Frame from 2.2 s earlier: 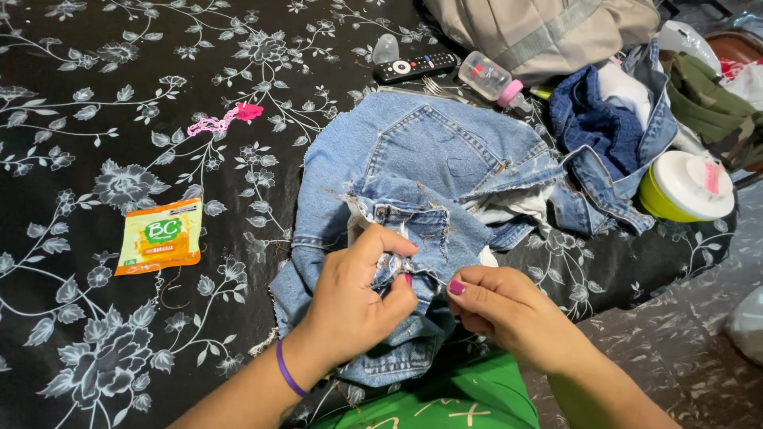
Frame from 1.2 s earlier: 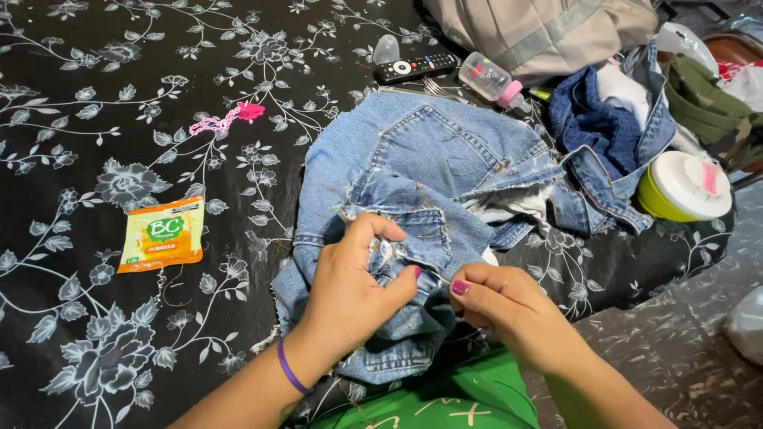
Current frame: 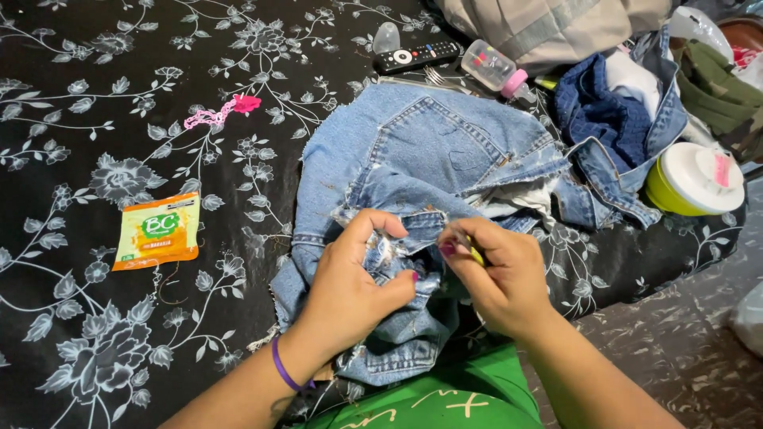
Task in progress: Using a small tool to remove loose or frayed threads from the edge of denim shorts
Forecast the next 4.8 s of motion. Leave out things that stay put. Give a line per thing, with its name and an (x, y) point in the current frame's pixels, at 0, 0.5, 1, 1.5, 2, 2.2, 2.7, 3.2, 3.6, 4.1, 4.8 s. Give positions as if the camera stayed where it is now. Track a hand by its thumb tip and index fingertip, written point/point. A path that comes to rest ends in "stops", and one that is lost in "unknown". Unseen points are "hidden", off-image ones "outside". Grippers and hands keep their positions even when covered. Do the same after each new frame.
light blue denim shorts: (414, 213) (418, 214) (417, 214) (419, 211) (417, 206) (417, 198) (422, 194) (409, 179) (410, 189) (405, 191) (403, 196)
yellow thread snips: (470, 249) (463, 262) (460, 250) (452, 262) (437, 236) (433, 227) (437, 216) (430, 203) (425, 241) (417, 250) (417, 248)
left hand: (408, 278)/(401, 238) (410, 275)/(397, 234) (401, 280)/(394, 248) (391, 259)/(399, 231) (386, 254)/(406, 236) (379, 249)/(400, 229) (380, 230)/(363, 198) (378, 230)/(388, 211) (376, 243)/(395, 214) (379, 251)/(402, 215) (383, 256)/(403, 219)
right hand: (450, 248)/(444, 251) (448, 259)/(448, 252) (459, 236)/(457, 226) (428, 253)/(429, 227) (425, 229)/(423, 216) (422, 226)/(417, 217) (422, 219)/(423, 222) (405, 214)/(416, 198) (410, 246)/(402, 247) (412, 257)/(402, 242) (414, 256)/(400, 242)

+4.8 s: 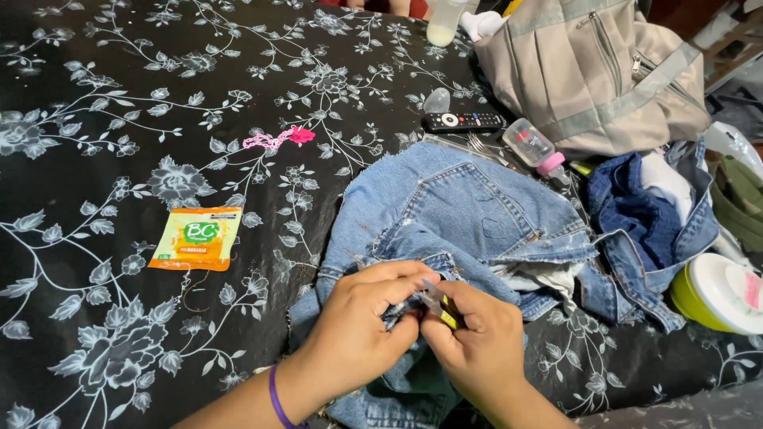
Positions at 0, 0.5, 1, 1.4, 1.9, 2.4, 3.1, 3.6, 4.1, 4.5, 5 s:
yellow thread snips: (441, 310) (468, 316) (441, 319) (439, 319) (476, 308) (466, 297) (437, 314) (433, 309) stops
left hand: (409, 312)/(435, 280) (414, 308)/(436, 277) (405, 308)/(435, 277) (405, 307)/(434, 276) (407, 302)/(433, 262) (410, 297)/(413, 292) (404, 296)/(429, 279) (407, 305)/(438, 281) (409, 311)/(443, 285) stops
right hand: (437, 317)/(425, 300) (450, 311)/(439, 298) (438, 327)/(426, 314) (435, 324)/(428, 311) (452, 303)/(446, 288) (449, 290)/(447, 294) (448, 322)/(454, 328) (444, 312)/(456, 327) (442, 314)/(454, 328) (447, 321)/(452, 329) (440, 317)/(453, 329)

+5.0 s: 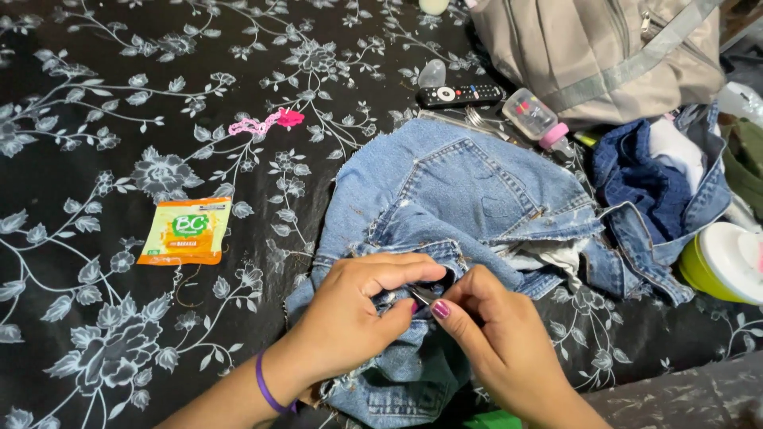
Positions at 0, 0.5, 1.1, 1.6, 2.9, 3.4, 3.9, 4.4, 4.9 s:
yellow thread snips: (427, 298) (425, 299) (430, 299) (432, 303) (431, 306) (429, 307) (418, 299) (430, 309) (452, 318)
left hand: (406, 302)/(442, 271) (404, 305)/(440, 274) (404, 306)/(441, 272) (407, 309)/(446, 277) (410, 310)/(444, 275) (410, 310)/(445, 275) (407, 305)/(438, 268) (411, 311)/(444, 273) (430, 320)/(451, 278)
right hand: (438, 305)/(452, 316) (437, 306)/(453, 315) (441, 304)/(454, 317) (443, 306)/(457, 321) (443, 315)/(456, 323) (441, 317)/(455, 325) (430, 311)/(449, 309) (444, 322)/(457, 325) (467, 320)/(479, 336)

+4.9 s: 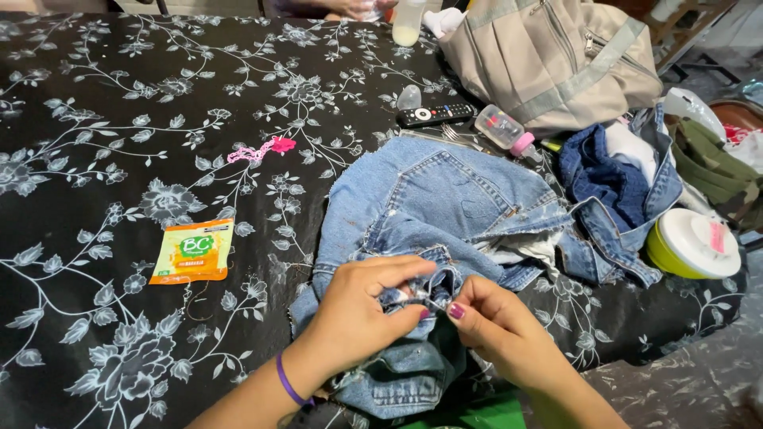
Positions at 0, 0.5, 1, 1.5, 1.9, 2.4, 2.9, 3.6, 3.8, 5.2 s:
light blue denim shorts: (421, 245) (424, 246) (425, 245) (426, 244) (426, 244) (432, 233) (424, 234) (431, 235) (433, 232) (441, 231)
yellow thread snips: (441, 306) (445, 307) (451, 307) (438, 301) (436, 306) (457, 269) (434, 263) (451, 256) (451, 258) (458, 284)
left hand: (421, 306)/(436, 267) (417, 297)/(416, 281) (419, 296)/(415, 288) (421, 293)/(413, 294) (417, 287)/(410, 280) (414, 290)/(413, 277) (406, 280)/(389, 296) (420, 283)/(406, 294) (423, 284)/(411, 295) (423, 274)/(399, 292)
right hand: (454, 306)/(466, 320) (455, 310)/(457, 320) (448, 316)/(458, 326) (448, 308)/(456, 326) (449, 313)/(452, 328) (428, 274)/(441, 261) (409, 266)/(425, 271) (418, 266)/(443, 267) (428, 280)/(433, 266) (467, 290)/(462, 292)

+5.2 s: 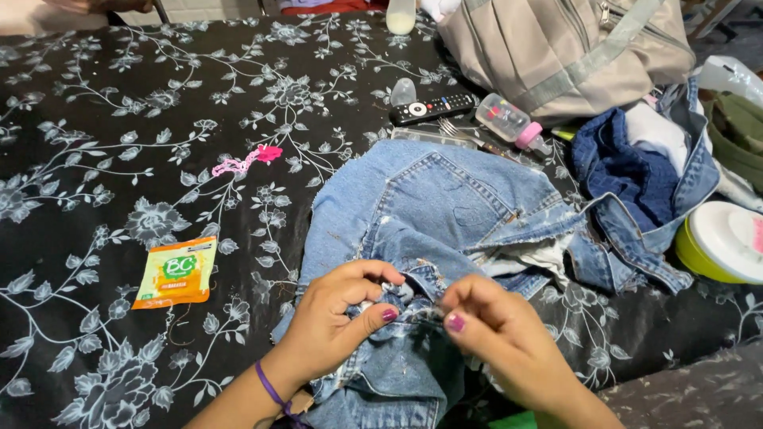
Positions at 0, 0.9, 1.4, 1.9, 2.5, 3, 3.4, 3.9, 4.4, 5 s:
yellow thread snips: (439, 312) (415, 310) (413, 306) (416, 310) (413, 308) (415, 312) stops
left hand: (394, 306)/(373, 321) (395, 313)/(382, 323) stops
right hand: (448, 319)/(443, 320) (424, 312)/(442, 336) (422, 308)/(449, 328) (425, 312)/(447, 329) (421, 310)/(444, 328) (422, 316)/(435, 333) stops

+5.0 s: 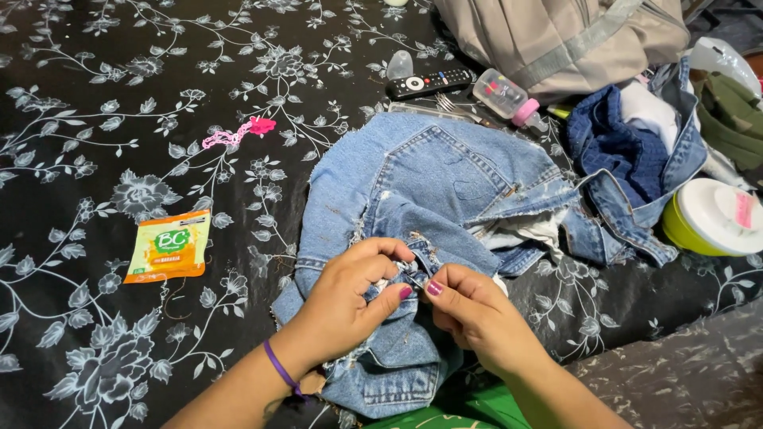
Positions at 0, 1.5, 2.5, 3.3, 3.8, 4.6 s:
yellow thread snips: (421, 285) (460, 248) (474, 238) (462, 234) (488, 236) (502, 334)
left hand: (405, 286)/(391, 289) (396, 278)/(391, 284) (408, 298)/(391, 312) (416, 291)/(407, 303) (408, 287)/(398, 296) (404, 282)/(407, 287)
right hand: (429, 287)/(441, 304) (407, 271)/(452, 257) (417, 278)/(465, 247) (417, 265)/(453, 243) (434, 261)/(475, 246) (449, 315)/(490, 329)

